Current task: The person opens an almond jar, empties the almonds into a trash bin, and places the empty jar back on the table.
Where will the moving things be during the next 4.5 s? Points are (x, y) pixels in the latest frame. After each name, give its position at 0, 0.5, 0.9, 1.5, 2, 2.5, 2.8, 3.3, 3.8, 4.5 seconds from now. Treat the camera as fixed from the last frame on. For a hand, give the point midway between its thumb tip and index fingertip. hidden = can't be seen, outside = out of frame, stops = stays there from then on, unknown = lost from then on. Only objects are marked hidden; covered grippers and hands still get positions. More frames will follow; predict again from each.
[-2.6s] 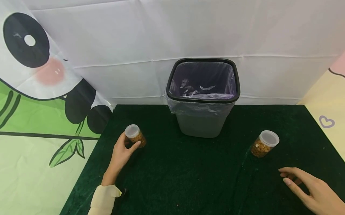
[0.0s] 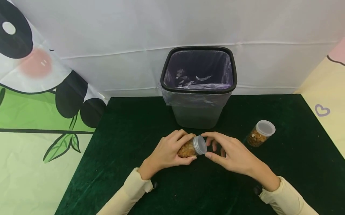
clear plastic almond jar: (190, 148) (196, 148) (199, 151) (199, 159) (201, 166) (198, 175) (202, 162) (202, 157) stops
round translucent jar lid: (200, 145) (207, 145) (211, 149) (212, 159) (213, 167) (211, 175) (214, 162) (213, 156) stops
left hand: (191, 146) (197, 147) (201, 152) (201, 161) (203, 170) (199, 177) (204, 164) (203, 157) stops
right hand: (199, 145) (200, 145) (202, 148) (201, 160) (202, 167) (199, 175) (202, 160) (205, 156) (205, 157) (204, 154)

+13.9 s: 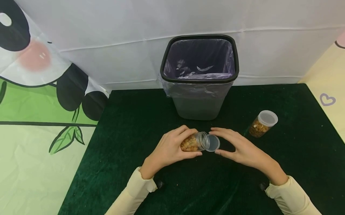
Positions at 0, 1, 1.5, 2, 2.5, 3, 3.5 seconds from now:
clear plastic almond jar: (194, 142) (192, 142) (191, 139) (186, 130) (181, 117) (175, 98) (168, 69)
round translucent jar lid: (212, 143) (213, 157) stops
left hand: (195, 143) (193, 142) (191, 140) (186, 131) (182, 119) (176, 101) (169, 72)
right hand: (208, 142) (211, 156) unknown

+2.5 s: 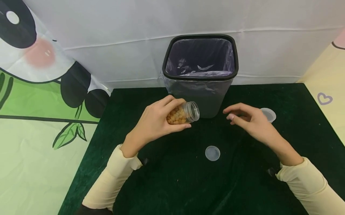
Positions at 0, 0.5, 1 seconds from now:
clear plastic almond jar: (182, 113) (177, 95) (171, 67)
left hand: (183, 116) (178, 97) (171, 69)
right hand: (222, 113) (236, 75) (232, 58)

